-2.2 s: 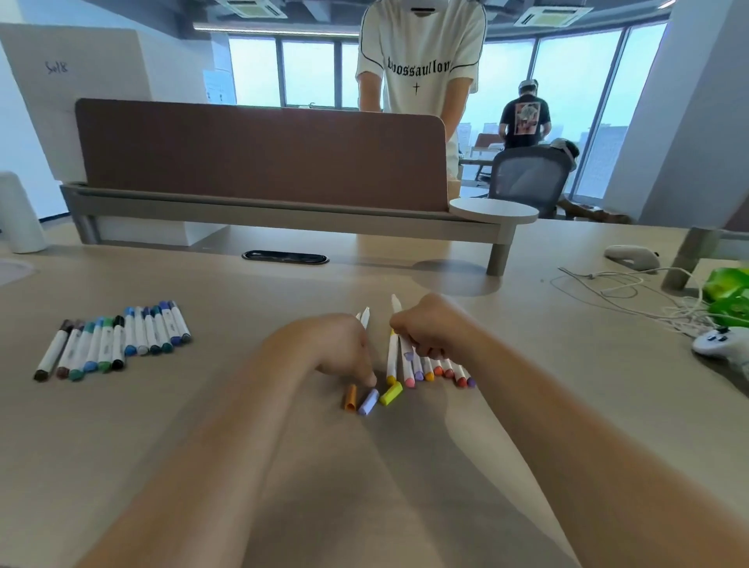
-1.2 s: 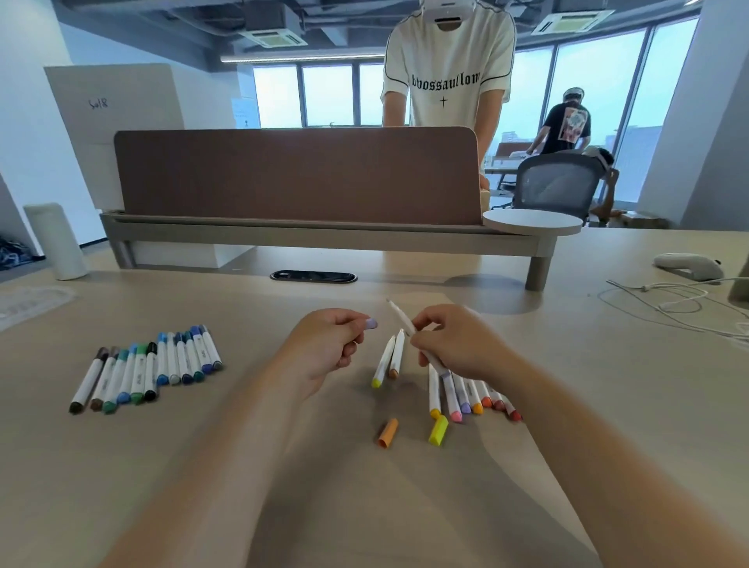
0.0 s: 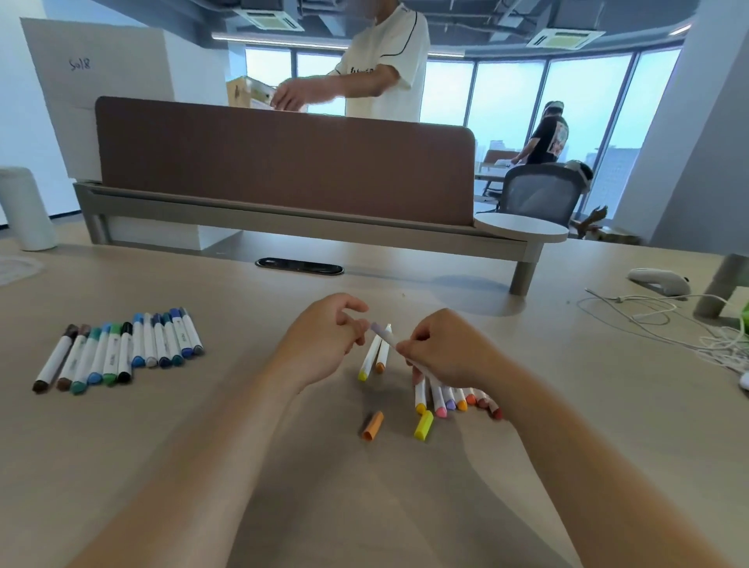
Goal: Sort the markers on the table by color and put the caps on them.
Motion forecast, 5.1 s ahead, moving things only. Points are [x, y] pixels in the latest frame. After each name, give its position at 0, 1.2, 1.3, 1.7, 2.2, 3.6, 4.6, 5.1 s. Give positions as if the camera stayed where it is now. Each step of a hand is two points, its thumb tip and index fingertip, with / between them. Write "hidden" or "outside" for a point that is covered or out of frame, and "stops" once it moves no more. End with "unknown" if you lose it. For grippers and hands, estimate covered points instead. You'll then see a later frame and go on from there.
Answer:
lavender marker cap: [377, 328] hidden hidden hidden hidden hidden [412, 340] [412, 340]
ochre marker cap: [372, 425] [372, 425] [372, 425] [367, 400] [352, 329] [400, 330] [398, 343] [398, 343]
lavender marker: [406, 353] [408, 371] stops
ochre marker: [384, 350] [402, 332] [403, 330] [413, 347] [385, 388] [404, 361] [394, 373] [394, 373]
yellow-green marker: [370, 356] [370, 356] [370, 356] [370, 356] [370, 356] [373, 346] [386, 343] [380, 343]
left hand: [363, 313]/[371, 308] [386, 386]/[364, 388] [399, 418]/[368, 408] [380, 385]/[365, 402] [344, 318]/[347, 319] [382, 350]/[362, 355] [380, 355]/[386, 357] [374, 353]/[374, 358]
right hand: [395, 337]/[409, 367] [401, 342]/[406, 354] [410, 343]/[412, 360] [413, 354]/[418, 362] [366, 370]/[376, 395] [395, 351]/[405, 350] [413, 407]/[445, 407] [419, 422]/[441, 423]

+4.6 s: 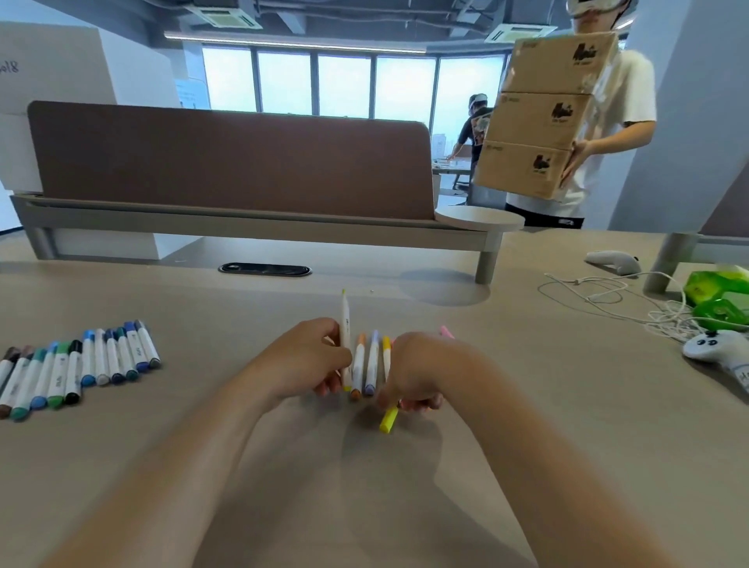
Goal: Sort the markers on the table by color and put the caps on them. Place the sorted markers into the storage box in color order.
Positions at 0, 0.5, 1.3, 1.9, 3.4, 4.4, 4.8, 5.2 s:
yellow-green marker cap: [389, 419] [393, 429] [381, 302] [379, 314] hidden hidden hidden hidden
left hand: [342, 353]/[349, 354] [336, 352]/[338, 356] [352, 358]/[358, 358] [363, 348]/[360, 371] [134, 351]/[147, 360] outside outside outside
right hand: [377, 401]/[407, 399] [383, 415]/[402, 414] [389, 291]/[378, 295] [384, 296]/[368, 305] [215, 310]/[208, 320] outside outside outside

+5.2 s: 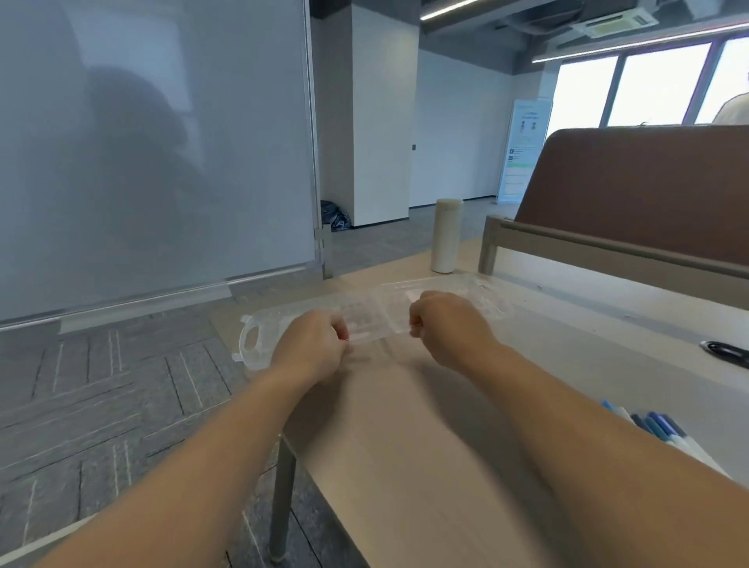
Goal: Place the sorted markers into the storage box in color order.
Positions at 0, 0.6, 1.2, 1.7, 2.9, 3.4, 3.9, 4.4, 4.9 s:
clear plastic storage box: [377, 316] outside hidden hidden hidden hidden hidden hidden hidden
left hand: [349, 344]/[349, 345] outside unknown
right hand: [418, 326]/[416, 329] outside unknown

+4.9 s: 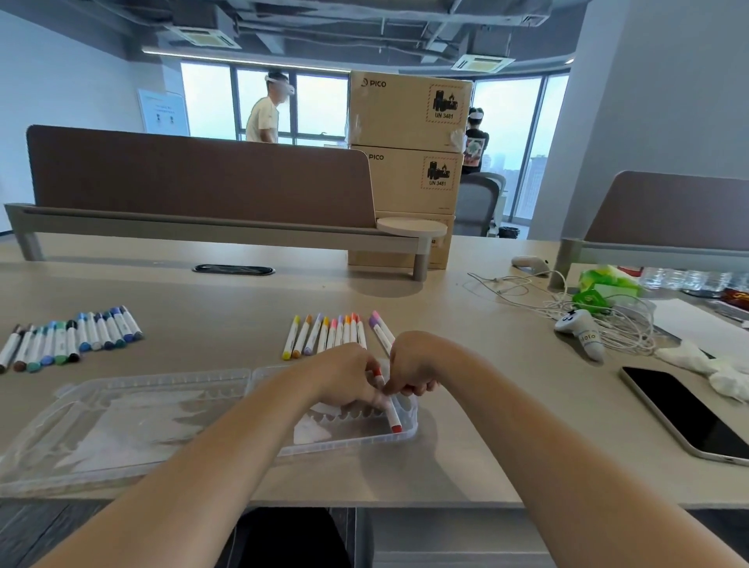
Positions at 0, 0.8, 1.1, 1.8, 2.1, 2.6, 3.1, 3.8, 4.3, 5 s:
orange-red marker: [353, 329] [353, 329] [353, 329] [353, 329] [353, 338] [354, 330] [375, 382] [377, 401] stops
left hand: [394, 403]/[383, 394] [333, 311]/[341, 315] [337, 308]/[344, 315] [338, 311]/[344, 320] [331, 309]/[334, 320] [318, 310]/[324, 325] [363, 367]/[373, 352] [383, 400]/[374, 382] [381, 388]/[368, 390] [329, 320]/[332, 335]
right hand: [381, 390]/[399, 392] [369, 331]/[375, 334] [368, 327]/[373, 331] [362, 324]/[366, 330] [352, 332]/[360, 333] [356, 329]/[364, 339] [378, 388]/[394, 393] [377, 389]/[393, 393] [378, 381]/[392, 385] [369, 340]/[370, 334]

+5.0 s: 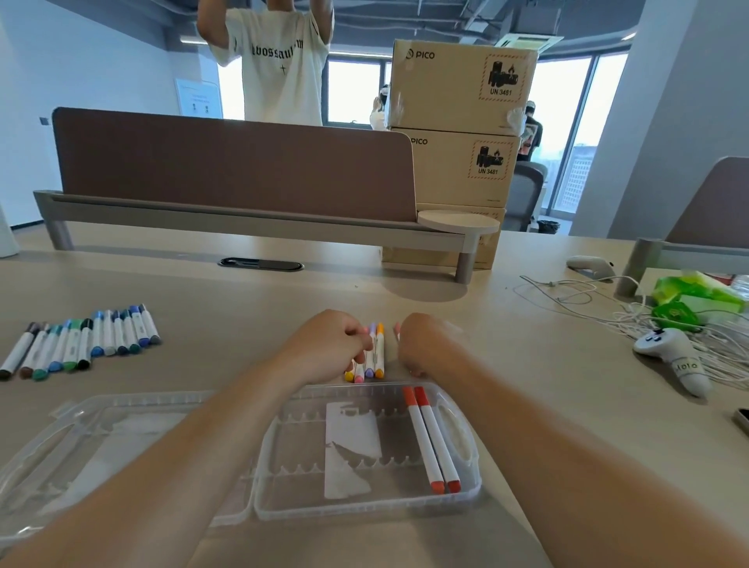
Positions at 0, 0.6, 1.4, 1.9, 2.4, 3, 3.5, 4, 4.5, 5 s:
dusty red marker: [399, 336] [410, 416] [413, 446] stops
coral pink marker: [363, 360] [363, 360] [363, 360] [363, 360] [363, 360] [363, 360] [360, 363] [399, 419] [399, 454] [398, 450]
left hand: [367, 334]/[370, 352] [392, 395]/[398, 373] [425, 457]/[414, 410] [419, 449]/[410, 419] [327, 338]/[337, 349] [332, 328]/[335, 344] [329, 334]/[331, 351] [376, 382]/[385, 383] [389, 432]/[393, 423] [408, 460]/[402, 418]
right hand: [410, 355]/[412, 348] [419, 418]/[423, 439] [412, 424]/[436, 437] [411, 425]/[436, 436] [388, 365]/[399, 373] [362, 353]/[374, 355] [360, 358]/[366, 360] [409, 395]/[421, 413] [399, 422]/[430, 448] [398, 430]/[427, 443]

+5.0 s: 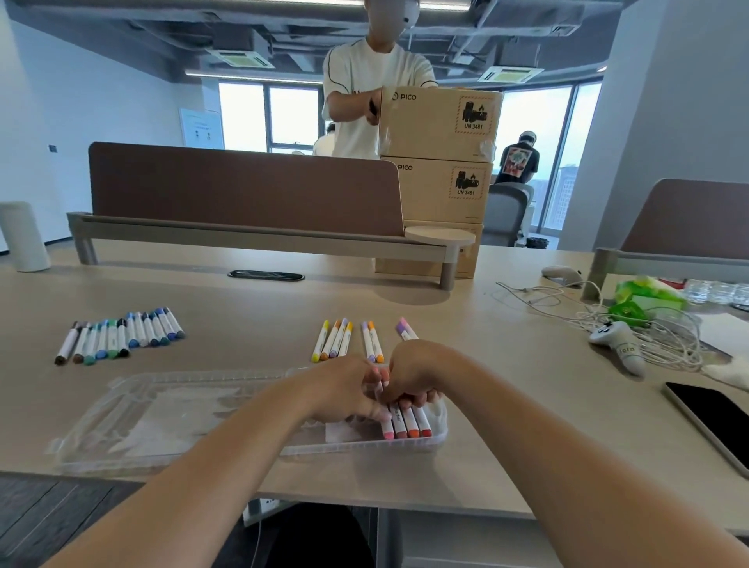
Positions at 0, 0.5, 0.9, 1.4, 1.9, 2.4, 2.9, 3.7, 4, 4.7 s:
light pink marker: [410, 329] [410, 329] [410, 329] [419, 325] [372, 380] [373, 407] stops
left hand: [391, 414]/[387, 387] [382, 359]/[374, 366] [397, 320]/[401, 331] [402, 317]/[409, 323] [353, 357]/[363, 356] [385, 418]/[373, 397] [383, 418]/[371, 387] [319, 318]/[330, 325] [337, 316]/[345, 324] [356, 317]/[363, 327]
right hand: [384, 395]/[405, 401] [394, 372]/[413, 374] [425, 327]/[431, 337] [413, 329]/[425, 339] [379, 384]/[387, 402] [379, 395]/[395, 403] [373, 397]/[393, 400] [361, 331]/[370, 337] [367, 328]/[378, 336] [386, 327]/[396, 331]

